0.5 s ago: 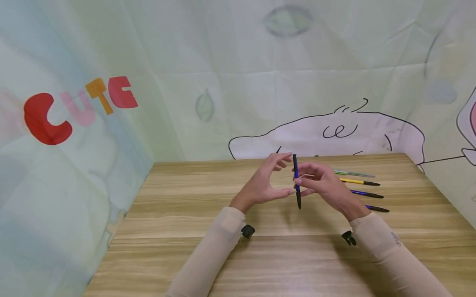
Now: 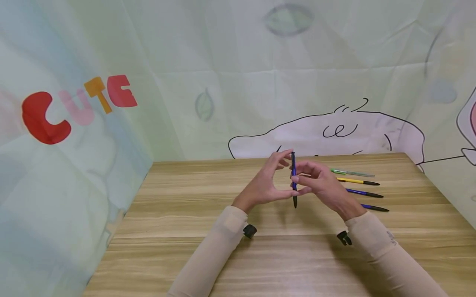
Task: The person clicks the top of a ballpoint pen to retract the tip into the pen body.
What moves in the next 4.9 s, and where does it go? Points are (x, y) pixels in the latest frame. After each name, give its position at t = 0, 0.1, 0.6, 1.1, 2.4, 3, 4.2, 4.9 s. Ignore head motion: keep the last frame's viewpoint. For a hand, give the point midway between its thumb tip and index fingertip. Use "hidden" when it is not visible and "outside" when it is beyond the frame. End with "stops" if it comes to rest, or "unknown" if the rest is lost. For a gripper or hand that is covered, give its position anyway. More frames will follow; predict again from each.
blue ballpoint pen with black grip: (294, 180) (294, 180) (292, 180) (292, 179) (293, 181) (299, 184) (331, 199) (346, 206)
left hand: (286, 172) (286, 171) (286, 172) (285, 171) (284, 172) (275, 174) (244, 183) (232, 185)
right hand: (282, 174) (282, 174) (281, 173) (281, 173) (281, 175) (286, 179) (317, 195) (330, 201)

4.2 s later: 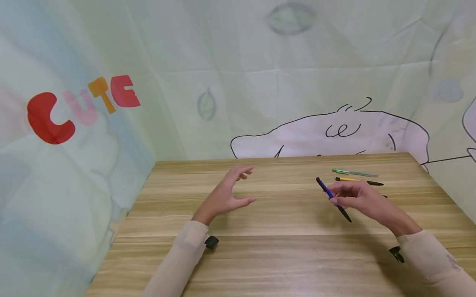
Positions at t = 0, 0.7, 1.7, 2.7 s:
blue ballpoint pen with black grip: (334, 200) (349, 206) (363, 218) (365, 223)
left hand: (246, 183) (235, 185) (225, 187) (226, 187)
right hand: (319, 195) (333, 201) (348, 215) (350, 222)

